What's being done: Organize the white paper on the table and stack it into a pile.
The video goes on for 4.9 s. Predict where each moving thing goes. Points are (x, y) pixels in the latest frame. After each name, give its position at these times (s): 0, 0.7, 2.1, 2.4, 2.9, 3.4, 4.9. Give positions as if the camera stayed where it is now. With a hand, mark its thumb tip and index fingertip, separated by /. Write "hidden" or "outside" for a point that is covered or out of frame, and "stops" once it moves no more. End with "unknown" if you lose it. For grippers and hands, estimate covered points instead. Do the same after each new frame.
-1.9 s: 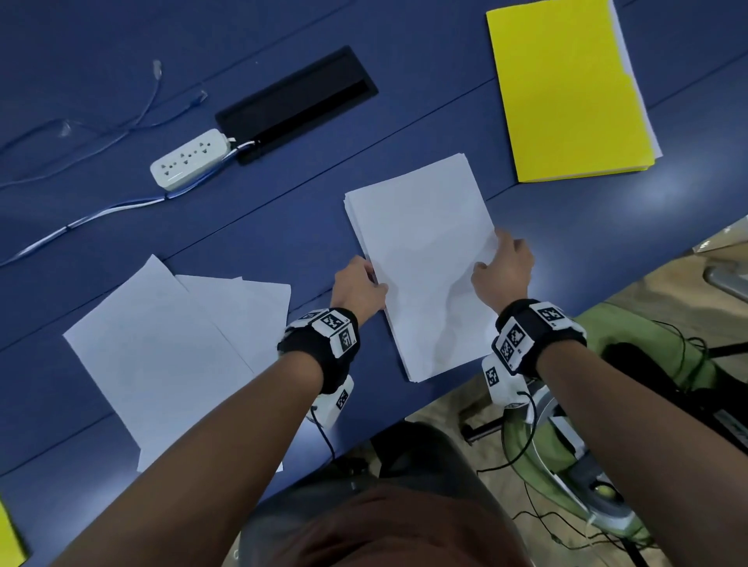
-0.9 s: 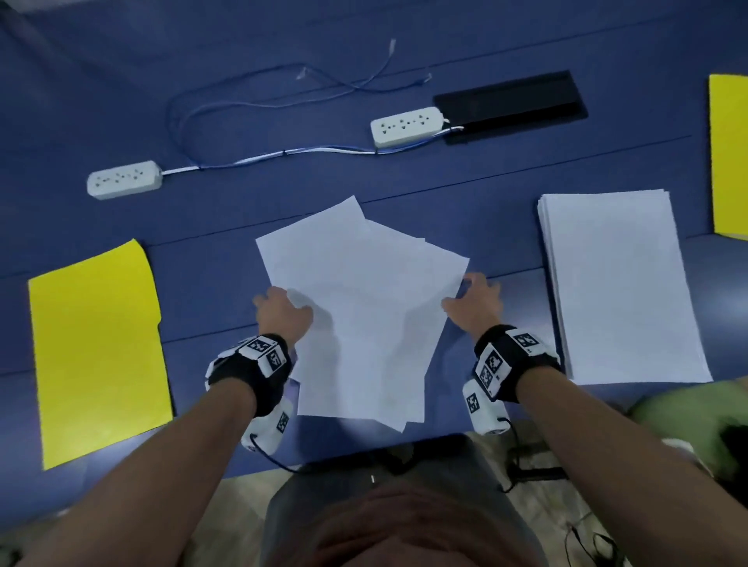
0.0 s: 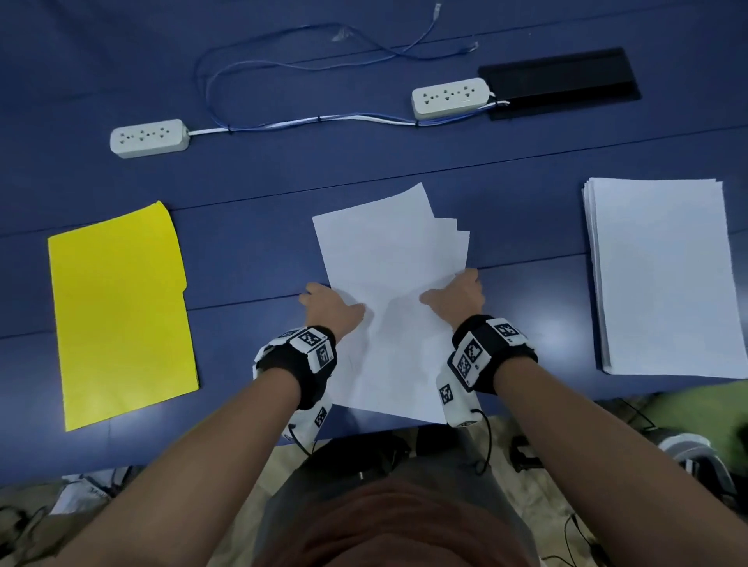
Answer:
thick stack of white paper: (665, 277) (665, 277) (665, 277) (665, 277) (665, 277) (665, 277) (650, 271)
thin bunch of white sheets: (392, 304) (390, 298) (421, 177) (419, 189) (417, 181) (460, 152) (634, 272)
left hand: (361, 307)/(322, 293) (363, 306)/(348, 293) (376, 225)/(366, 204) (375, 230)/(363, 213) (372, 227)/(362, 211) (405, 200)/(403, 183) (618, 277)/(586, 253)
right hand: (428, 299)/(459, 281) (430, 286)/(436, 280) (484, 217)/(487, 188) (495, 217)/(489, 199) (491, 220)/(486, 209) (542, 199)/(530, 187) (723, 297)/(733, 282)

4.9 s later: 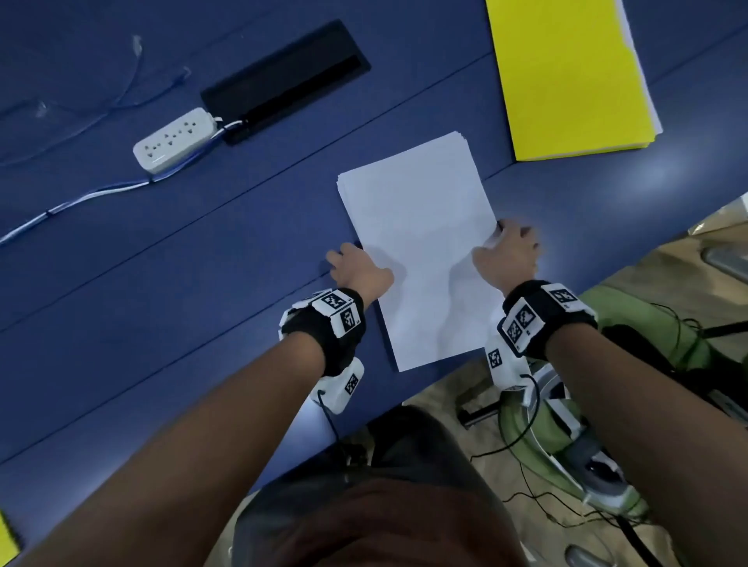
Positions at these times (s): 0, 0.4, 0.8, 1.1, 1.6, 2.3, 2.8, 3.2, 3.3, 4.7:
thick stack of white paper: (421, 249) (393, 258) (337, 282) (323, 295) (329, 302) (196, 225) (208, 219) (227, 216) (224, 208) (354, 289)
left hand: (387, 271)/(358, 254) (364, 271)/(326, 262) (297, 299)/(265, 295) (291, 308)/(265, 312) (285, 332)/(276, 307) (151, 294)/(136, 274) (160, 294)/(150, 275) (176, 289)/(171, 272) (167, 282)/(165, 267) (309, 307)/(280, 293)
right hand: (490, 251)/(500, 230) (447, 250)/(466, 232) (375, 269)/(397, 250) (355, 292)/(386, 259) (348, 301)/(370, 278) (236, 254)/(238, 228) (251, 251)/(254, 226) (266, 246)/(271, 223) (271, 238)/(273, 215) (389, 271)/(392, 236)

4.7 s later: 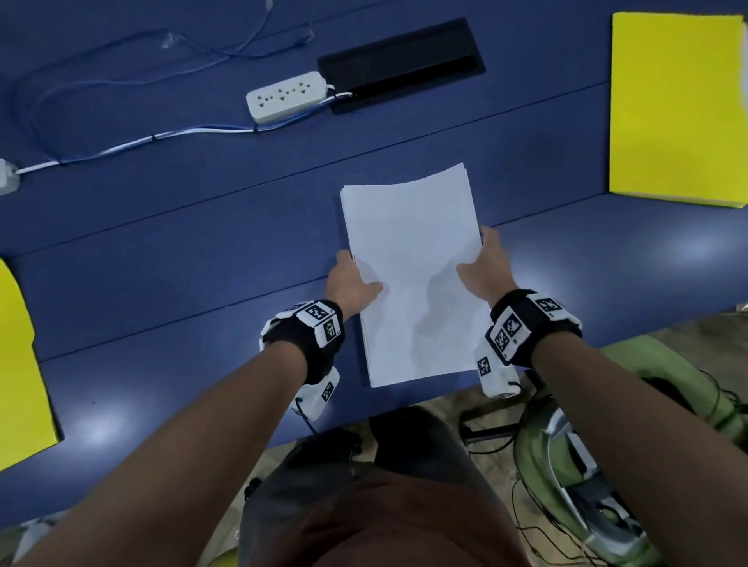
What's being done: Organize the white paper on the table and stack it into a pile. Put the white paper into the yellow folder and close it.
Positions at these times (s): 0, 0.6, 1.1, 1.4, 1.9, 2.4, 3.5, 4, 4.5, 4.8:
thick stack of white paper: (417, 277) (432, 262) stops
yellow folder: (21, 372) (21, 372) (21, 372) (21, 372) (26, 359) (121, 322) (265, 300) (255, 305) stops
left hand: (379, 282)/(353, 263) (242, 285)/(228, 275) (72, 349)/(63, 344) (9, 389)/outside outside (74, 397)/(18, 393) (297, 293)/(272, 294) (285, 302)/(271, 292) (259, 302)/(268, 296) (186, 317)/(165, 346)
right hand: (465, 266)/(474, 235) (328, 263)/(329, 232) (164, 307)/(166, 286) (92, 346)/(96, 326) (33, 380)/(52, 347) (123, 348)/(161, 325) (306, 287)/(307, 301) (285, 279)/(297, 309) (277, 283)/(282, 294) (313, 274)/(312, 279)

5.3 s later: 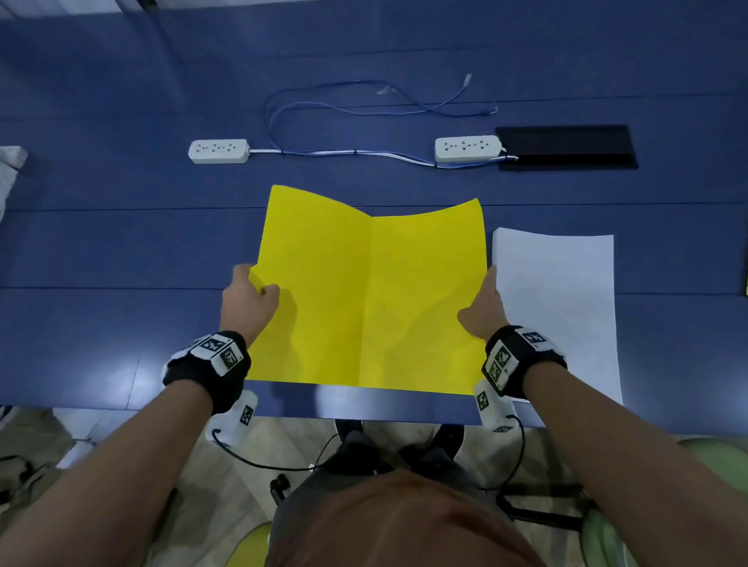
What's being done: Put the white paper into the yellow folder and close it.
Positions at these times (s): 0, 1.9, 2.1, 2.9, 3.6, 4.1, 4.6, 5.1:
thick stack of white paper: (557, 313) (526, 324) (529, 328) (533, 322) (599, 210) (578, 250) (578, 248) (515, 211)
left hand: (270, 286)/(256, 271) (536, 308)/(486, 299) (531, 308)/(506, 309) (526, 305)/(514, 288) (554, 239)/(553, 203) (538, 269)/(537, 245) (540, 271)/(538, 253) (484, 246)/(480, 232)
right hand: (461, 311)/(494, 266) (583, 323)/(604, 320) (582, 322)/(605, 328) (582, 317)/(605, 316) (656, 254)/(679, 238) (620, 291)/(635, 272) (620, 294)/(632, 277) (576, 255)/(586, 236)

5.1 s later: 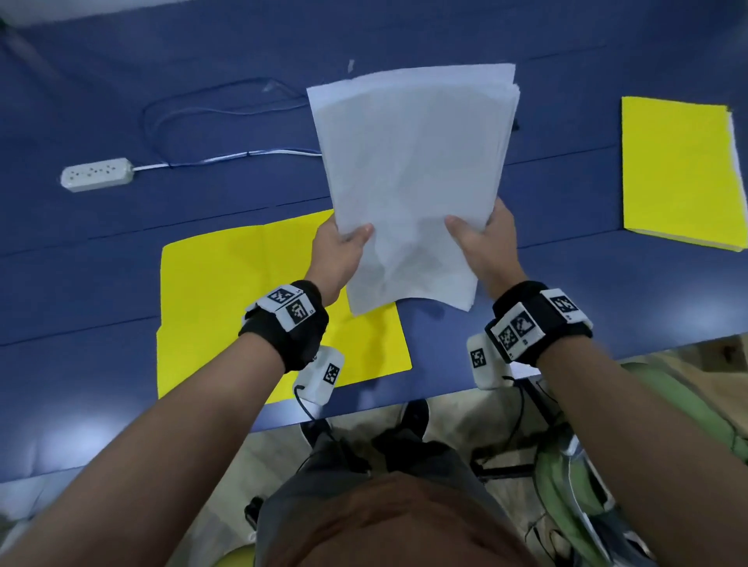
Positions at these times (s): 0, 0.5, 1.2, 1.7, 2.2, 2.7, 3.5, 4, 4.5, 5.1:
thick stack of white paper: (413, 187) (343, 267) (353, 306) (356, 303) (360, 298) (360, 298) (360, 298) (360, 298) (392, 251) (415, 169)
yellow folder: (276, 304) (276, 304) (276, 304) (276, 304) (275, 309) (275, 300) (304, 307) (338, 295) (339, 305) (312, 208)
left hand: (368, 225)/(365, 213) (297, 270)/(283, 260) (279, 297)/(267, 293) (279, 299)/(273, 292) (202, 325)/(165, 325) (160, 289)/(146, 305) (309, 260)/(304, 277) (364, 267)/(341, 270) (312, 306)/(284, 306) (283, 262)/(270, 230)
right hand: (450, 218)/(458, 199) (356, 255)/(371, 236) (351, 276)/(366, 264) (361, 276)/(377, 256) (360, 285)/(389, 261) (366, 292)/(392, 265) (374, 293)/(389, 261) (389, 256)/(386, 274) (363, 294)/(398, 278) (346, 250)/(363, 224)

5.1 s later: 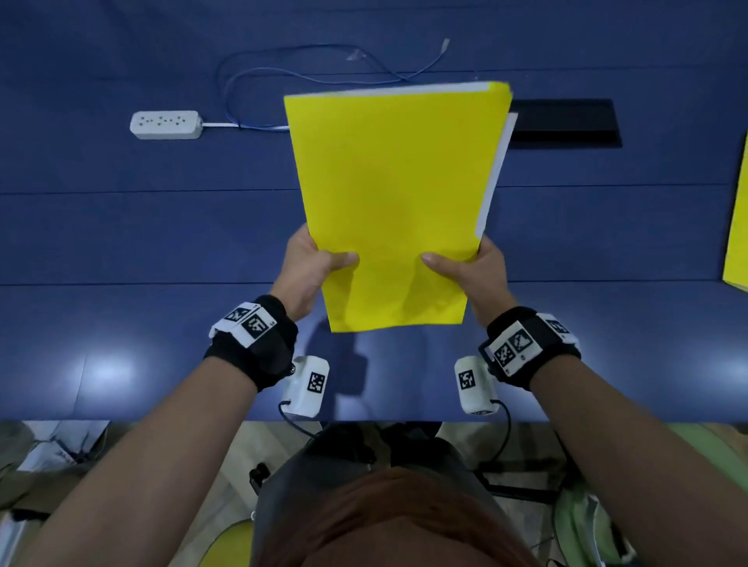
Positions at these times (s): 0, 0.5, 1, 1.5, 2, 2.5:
thick stack of white paper: (497, 173) (518, 211) (515, 229) (467, 216) (451, 252) (449, 250)
yellow folder: (395, 205) (397, 228) (398, 244) (392, 275) (392, 304) (391, 297)
left hand: (357, 258)/(347, 221) (354, 275)/(350, 244) (356, 283)/(348, 254) (355, 297)/(332, 274) (346, 315)/(330, 306) (348, 311)/(328, 299)
right hand: (427, 258)/(446, 230) (429, 274)/(441, 243) (421, 283)/(435, 252) (423, 295)/(446, 270) (443, 320)/(444, 307) (440, 311)/(450, 297)

